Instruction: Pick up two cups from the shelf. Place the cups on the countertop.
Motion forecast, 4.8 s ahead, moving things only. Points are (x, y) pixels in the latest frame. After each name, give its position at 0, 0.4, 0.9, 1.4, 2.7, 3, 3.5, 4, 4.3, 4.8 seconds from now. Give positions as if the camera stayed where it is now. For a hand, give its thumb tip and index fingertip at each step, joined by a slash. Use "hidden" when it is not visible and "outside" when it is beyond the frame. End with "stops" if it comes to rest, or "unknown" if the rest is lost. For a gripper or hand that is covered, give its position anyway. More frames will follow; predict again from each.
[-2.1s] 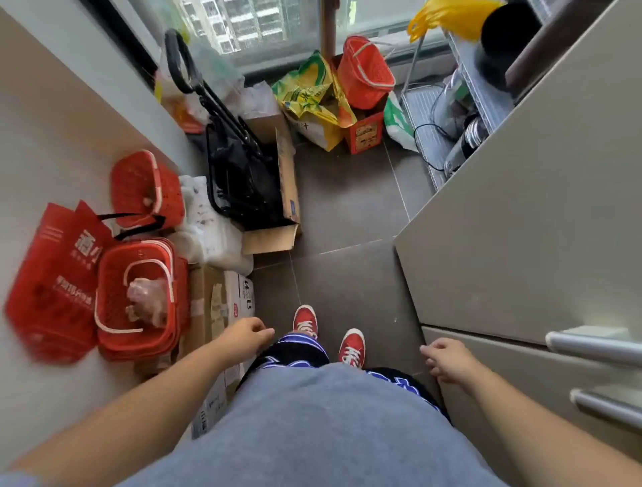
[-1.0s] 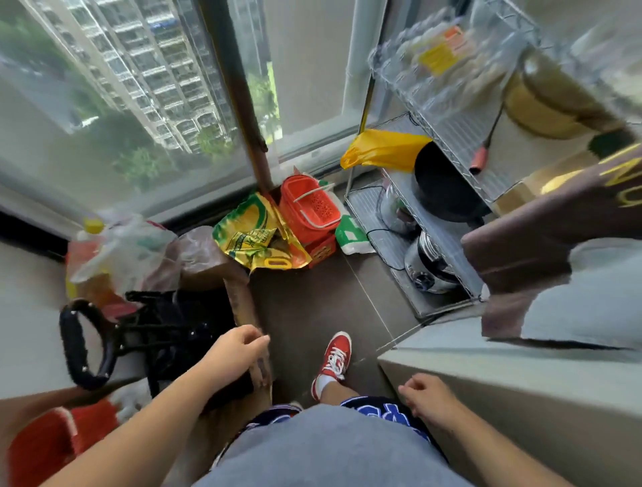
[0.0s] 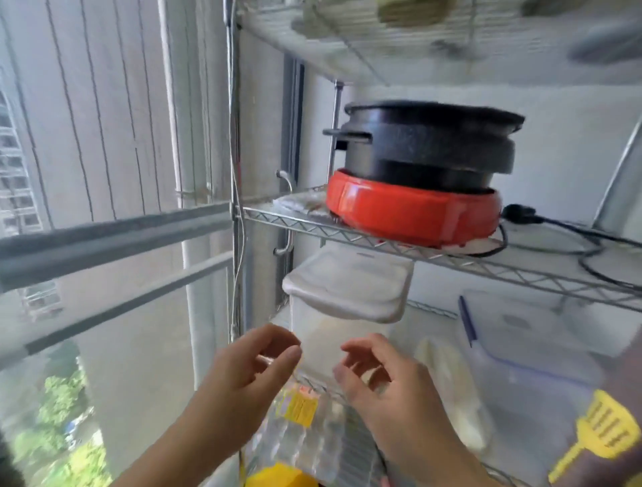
white ceramic mug with handle: hidden outside outside outside (388, 98) (452, 302) outside outside hidden hidden
yellow cartoon cup with handle: hidden outside outside outside (579, 58) (641, 382) outside hidden hidden hidden
left hand: (298, 355)/(301, 354) (341, 121)/(339, 118) outside outside/(306, 15) (344, 98)/(325, 114) (404, 270)/(396, 291) outside outside unknown
right hand: (333, 374)/(338, 360) (367, 131)/(374, 112) outside outside outside/(613, 139) outside outside unknown

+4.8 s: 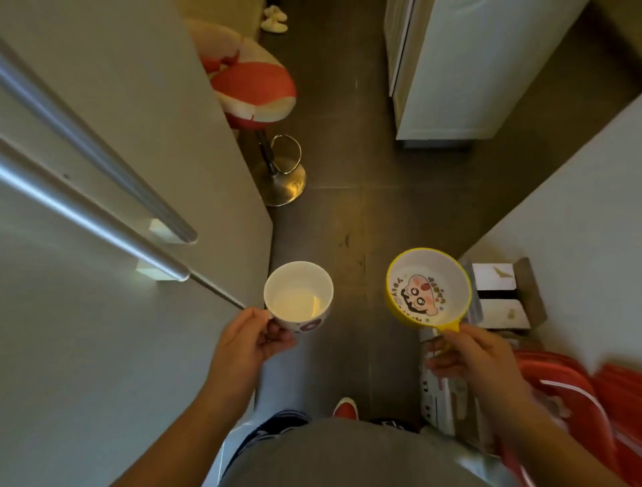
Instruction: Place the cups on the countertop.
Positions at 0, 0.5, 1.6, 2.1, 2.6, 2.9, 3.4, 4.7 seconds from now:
white ceramic mug with handle: (299, 296) (328, 184) (455, 35) outside outside outside outside outside
yellow cartoon cup with handle: (428, 288) (429, 161) (533, 46) (596, 31) outside outside outside outside
left hand: (260, 313)/(279, 323) (303, 193)/(316, 194) (437, 31)/(448, 29) outside outside outside outside outside
right hand: (444, 329)/(431, 339) (441, 186)/(431, 191) (532, 66)/(527, 64) (592, 44)/(584, 42) outside outside outside outside

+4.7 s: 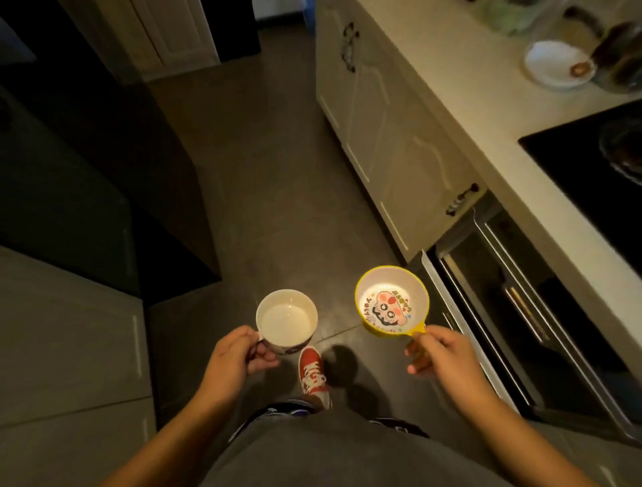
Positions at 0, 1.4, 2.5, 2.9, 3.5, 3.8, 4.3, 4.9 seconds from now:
white ceramic mug with handle: (287, 320) (251, 60) outside outside outside outside outside outside
yellow cartoon cup with handle: (391, 301) (321, 68) outside outside outside outside outside outside
left hand: (253, 334)/(265, 349) (230, 74)/(243, 73) outside outside outside outside outside outside
right hand: (415, 336)/(408, 351) (334, 58)/(332, 63) outside outside outside outside outside outside

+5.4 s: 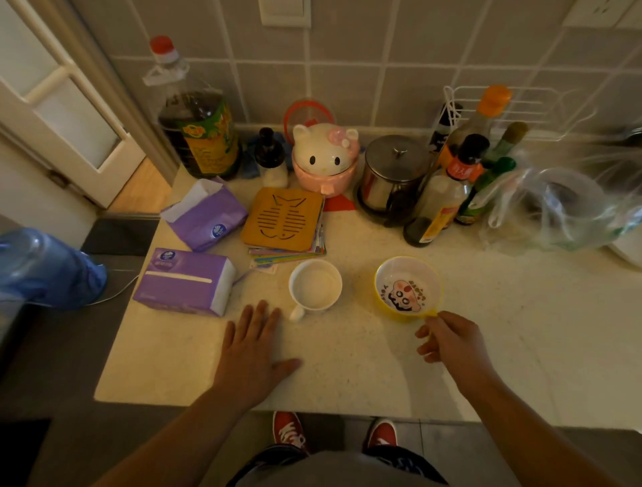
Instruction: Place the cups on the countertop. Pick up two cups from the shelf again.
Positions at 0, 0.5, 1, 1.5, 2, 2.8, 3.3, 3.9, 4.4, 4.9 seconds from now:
left hand: (299, 356)/(274, 305) (300, 357)/(275, 305) (332, 453)/(326, 451) outside outside outside outside outside outside outside
right hand: (428, 319)/(420, 333) (424, 321)/(416, 327) (443, 451)/(440, 449) outside outside outside outside outside outside unknown

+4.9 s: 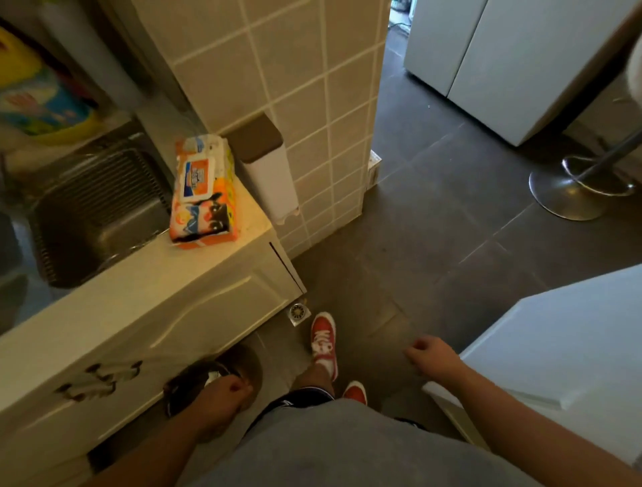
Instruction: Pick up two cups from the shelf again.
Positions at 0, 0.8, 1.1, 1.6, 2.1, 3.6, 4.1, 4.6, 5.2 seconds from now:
left hand: (248, 392)/(243, 401) (426, 184)/(420, 191) (441, 154)/(435, 159) (418, 121)/(413, 127) (462, 40)/(455, 49) outside outside outside outside
right hand: (404, 349)/(408, 357) (536, 289)/(540, 298) (567, 215)/(573, 221) (536, 98)/(542, 99) (568, 75)/(573, 80) outside outside outside outside

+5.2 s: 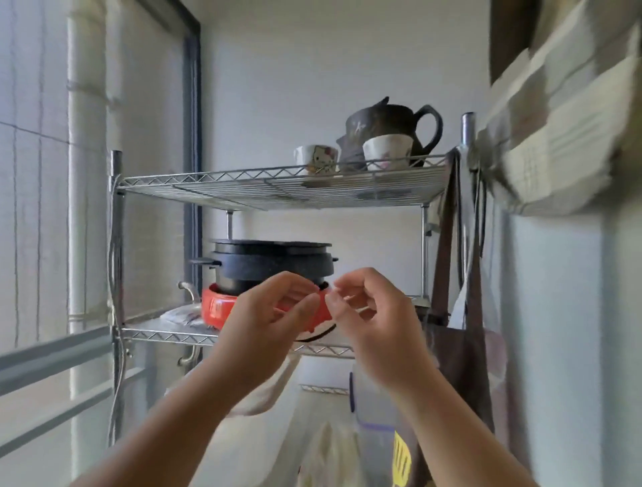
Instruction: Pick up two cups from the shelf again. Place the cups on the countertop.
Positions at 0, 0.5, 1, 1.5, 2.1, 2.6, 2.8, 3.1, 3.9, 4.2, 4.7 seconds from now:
white Hello Kitty cup without handle: (316, 161) (316, 161) (314, 158) (314, 151) (254, 161) (276, 360) (295, 461) outside hidden hidden hidden
white cup with orange pattern: (387, 153) (387, 153) (381, 155) (382, 148) (383, 157) (414, 365) (440, 475) outside hidden hidden hidden
left hand: (318, 299)/(321, 296) (332, 152)/(330, 150) (327, 152)/(293, 144) (337, 152)/(304, 146) (286, 163)/(284, 148) (300, 366)/(316, 324) (310, 474)/(329, 423) outside unknown
right hand: (329, 295)/(332, 289) (356, 142)/(371, 134) (364, 143)/(406, 120) (361, 140)/(402, 121) (351, 149)/(386, 131) (378, 383)/(406, 331) outside/(433, 435) outside unknown

